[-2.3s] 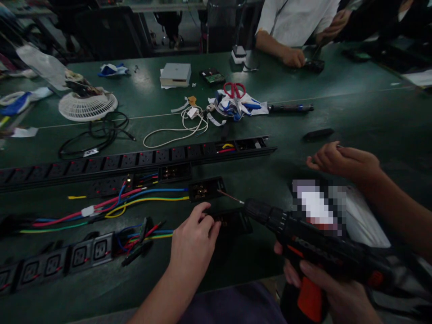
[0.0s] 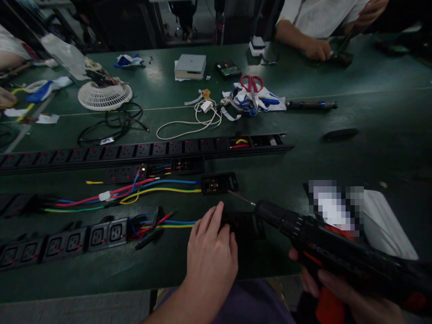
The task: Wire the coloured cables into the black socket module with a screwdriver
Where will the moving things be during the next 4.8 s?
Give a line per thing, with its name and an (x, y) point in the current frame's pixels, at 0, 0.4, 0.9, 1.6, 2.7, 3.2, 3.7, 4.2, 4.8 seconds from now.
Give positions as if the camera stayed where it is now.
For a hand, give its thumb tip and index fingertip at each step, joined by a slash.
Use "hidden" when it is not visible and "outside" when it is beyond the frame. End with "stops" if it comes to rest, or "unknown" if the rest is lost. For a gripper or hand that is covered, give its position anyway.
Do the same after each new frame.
black and orange cordless screwdriver: (340, 257) (336, 255) (336, 257) (334, 257) stops
left hand: (227, 232)/(230, 229) (225, 230)/(230, 226) (226, 220)/(226, 222) (225, 219)/(227, 222) (225, 219)/(228, 220) stops
right hand: (312, 259)/(289, 242) (313, 268)/(291, 252) (310, 265)/(289, 249) (307, 269)/(290, 258) (306, 269)/(292, 253) (306, 270)/(290, 256) (306, 270)/(290, 255) stops

